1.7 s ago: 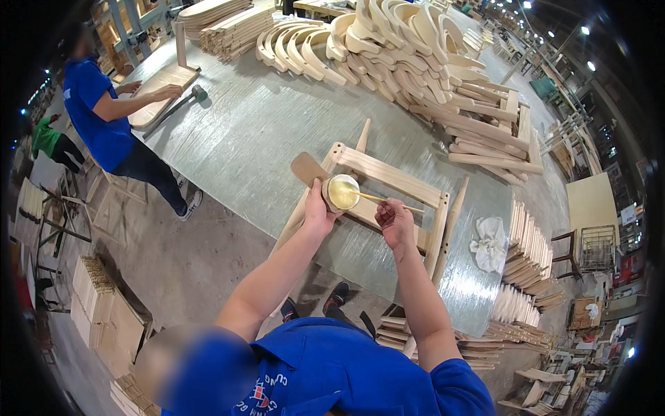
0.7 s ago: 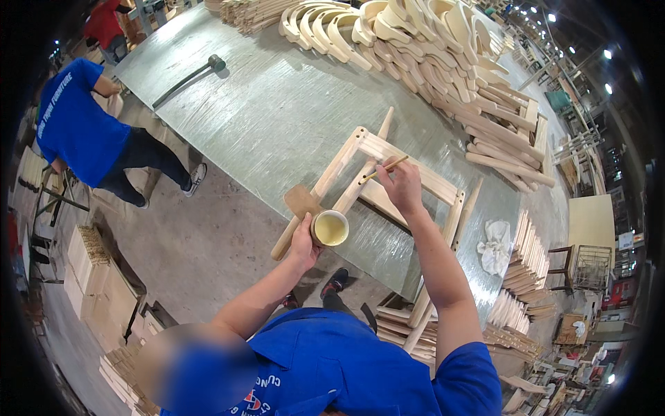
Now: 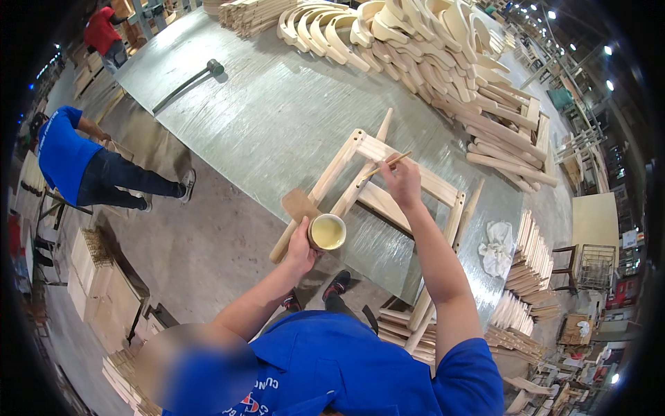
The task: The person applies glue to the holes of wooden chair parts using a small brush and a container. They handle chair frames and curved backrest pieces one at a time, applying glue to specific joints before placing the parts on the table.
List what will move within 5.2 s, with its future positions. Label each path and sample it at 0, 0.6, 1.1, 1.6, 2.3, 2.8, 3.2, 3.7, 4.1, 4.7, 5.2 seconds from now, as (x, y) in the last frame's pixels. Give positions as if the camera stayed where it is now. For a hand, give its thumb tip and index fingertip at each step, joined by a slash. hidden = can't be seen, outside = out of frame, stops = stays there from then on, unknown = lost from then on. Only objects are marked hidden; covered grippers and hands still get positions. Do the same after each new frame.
glue cup with cardboard flap: (326, 232) (322, 232) (323, 232) (336, 206) (425, 211) (429, 205) (406, 234) (396, 240) (394, 242) (394, 246) (399, 234)
thin glue brush: (388, 164) (385, 165) (376, 168) (402, 206) (461, 234) (498, 207) (489, 195) (491, 191) (483, 188) (483, 188) (486, 202)
left hand: (305, 217)/(322, 220) (303, 217)/(321, 219) (304, 218)/(324, 220) (312, 185)/(324, 185) (408, 192)/(422, 198) (417, 191)/(426, 197) (396, 217)/(408, 223) (386, 222)/(399, 229) (383, 225)/(396, 233) (383, 228)/(395, 235) (390, 215)/(400, 220)
right hand: (380, 163)/(385, 166) (378, 165)/(383, 170) (370, 172)/(375, 175) (395, 204)/(397, 207) (468, 233)/(465, 240) (498, 203)/(496, 205) (486, 193)/(487, 196) (489, 188)/(491, 191) (480, 185)/(482, 187) (478, 189)/(479, 190) (481, 200)/(484, 200)

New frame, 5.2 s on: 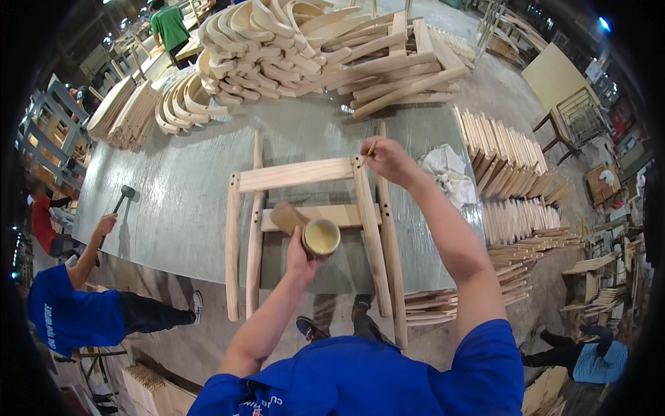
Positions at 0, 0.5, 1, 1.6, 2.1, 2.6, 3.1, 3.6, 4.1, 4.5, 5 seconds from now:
glue cup with cardboard flap: (320, 237) (343, 203) (352, 196) (350, 211) (331, 232) (329, 237) (331, 240) (332, 243) (341, 235) (431, 220) (458, 208)
thin glue brush: (370, 152) (395, 186) (398, 199) (431, 191) (412, 196) (405, 188) (398, 190) (402, 196) (404, 204) (476, 244) (471, 246)
left hand: (297, 227)/(315, 223) (313, 189)/(325, 185) (323, 187)/(341, 185) (323, 201)/(339, 201) (307, 224)/(325, 221) (306, 229)/(323, 227) unknown
right hand: (362, 155)/(368, 151) (390, 180)/(391, 186) (416, 192)/(415, 196) (427, 186)/(428, 190) (408, 194)/(414, 196) (402, 185)/(408, 188) (394, 189)/(399, 190) (394, 195)/(401, 197) (397, 209)/(401, 207) (483, 254)/(480, 247) (473, 256)/(468, 249)

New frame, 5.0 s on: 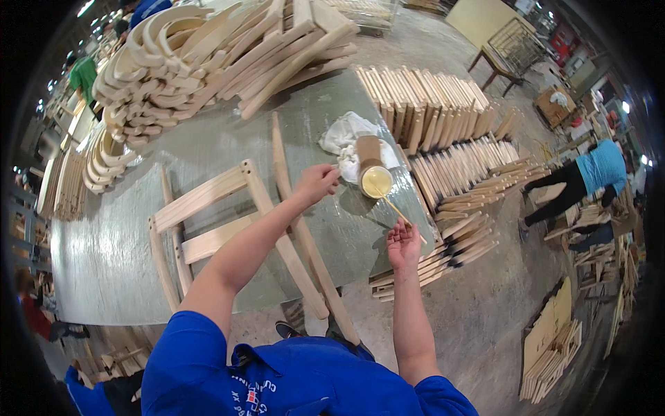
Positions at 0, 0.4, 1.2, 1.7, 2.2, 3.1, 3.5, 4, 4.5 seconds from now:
U-shaped wooden front-leg frame: (199, 197) (201, 198) (105, 249) (92, 245) stops
H-shaped wooden back-leg frame: (226, 235) (229, 235) (122, 273) (109, 269) stops
H-shaped wooden back-leg frame: hidden hidden hidden hidden (397, 271) (521, 381) (308, 380) (235, 240) (240, 225)
U-shaped wooden front-leg frame: hidden hidden hidden hidden hidden hidden hidden (264, 1) (301, 3)
left hand: (335, 170)/(335, 178) (203, 308)/(189, 305) (120, 340)/(116, 337) (219, 335)/(219, 330) (320, 313)/(323, 307) (371, 353)/(377, 323) (244, 346)/(235, 340) (210, 327)/(204, 324) (203, 266)/(178, 253)
right hand: (415, 224)/(407, 218) (329, 300)/(340, 271) (169, 325)/(168, 304) (288, 352)/(282, 343) (402, 292)/(408, 283) unknown

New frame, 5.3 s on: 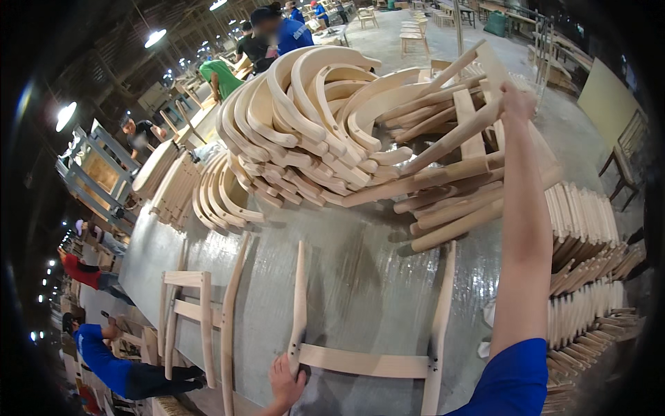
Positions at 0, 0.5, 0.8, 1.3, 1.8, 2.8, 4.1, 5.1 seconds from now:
H-shaped wooden back-leg frame: (364, 363) (359, 360) (359, 360) (359, 360) (359, 360) (354, 347) (358, 353) (355, 354)
U-shaped wooden front-leg frame: (499, 78) hidden hidden (307, 299) (333, 316) stops
left hand: (304, 374)/(285, 355) (342, 330)/(309, 307) (243, 342)/(210, 327) (242, 391)/(249, 396) (283, 383)/(279, 373) (427, 351)/(422, 351) (436, 366)/(427, 365) (505, 350)/(498, 346)

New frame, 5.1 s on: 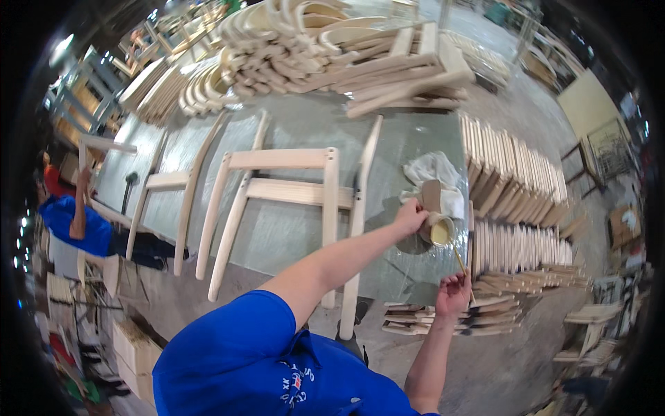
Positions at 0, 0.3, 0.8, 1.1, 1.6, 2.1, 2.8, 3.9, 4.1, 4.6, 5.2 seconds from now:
glue cup with cardboard flap: (439, 229) (341, 222) (192, 226) (181, 217) (192, 183) (206, 166) (213, 202) (212, 203) stops
thin glue brush: (462, 270) (413, 260) (193, 207) (197, 193) (222, 169) (238, 158) (219, 132) (219, 133) (222, 131) (227, 132) (215, 132)
left hand: (434, 216)/(426, 213) (342, 205)/(356, 209) (198, 218)/(212, 213) (189, 214)/(201, 209) (197, 187)/(210, 179) (210, 171)/(223, 164) (214, 201)/(229, 199) (213, 203)/(229, 201) stops
right hand: (473, 278)/(469, 272) (441, 265)/(436, 262) (211, 209)/(218, 210) (215, 189)/(217, 194) (241, 164)/(242, 171) (254, 152)/(254, 160) (229, 137)/(233, 136) (229, 139)/(232, 138) (231, 136)/(234, 135) (235, 139)/(240, 138) (224, 139)/(231, 137)

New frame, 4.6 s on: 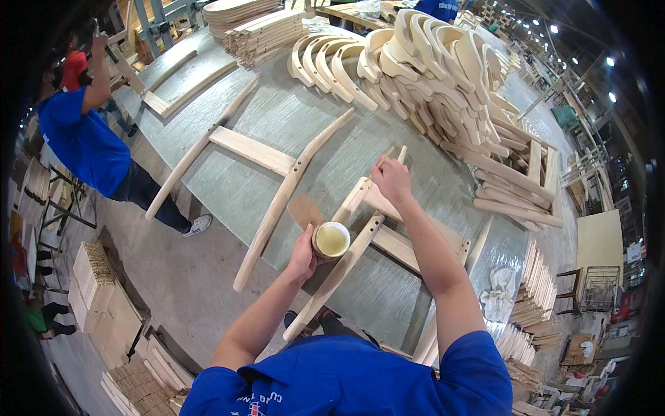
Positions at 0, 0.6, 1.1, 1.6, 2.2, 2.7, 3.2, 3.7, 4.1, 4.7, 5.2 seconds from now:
glue cup with cardboard flap: (330, 240) (324, 242) (316, 251) (316, 233) (326, 244) (361, 230) (350, 237) (336, 281) stops
thin glue brush: (381, 162) (374, 158) (376, 163) (390, 232) (391, 255) (403, 243) (406, 223) (399, 210) (399, 208) (393, 203) (387, 211)
left hand: (310, 225)/(326, 228) (304, 228)/(323, 231) (295, 237)/(314, 238) (287, 218)/(302, 216) (298, 230)/(314, 227) (336, 219)/(354, 217) (328, 228)/(341, 228) (315, 269)/(328, 268) stops
right hand: (372, 167)/(377, 168) (367, 163)/(374, 165) (365, 173)/(371, 173) (374, 230)/(377, 235) (394, 251)/(394, 251) (410, 238)/(407, 248) (416, 218)/(413, 223) (388, 213)/(393, 215) (391, 209)/(396, 212) (384, 208)/(390, 210) (378, 215)/(383, 214)

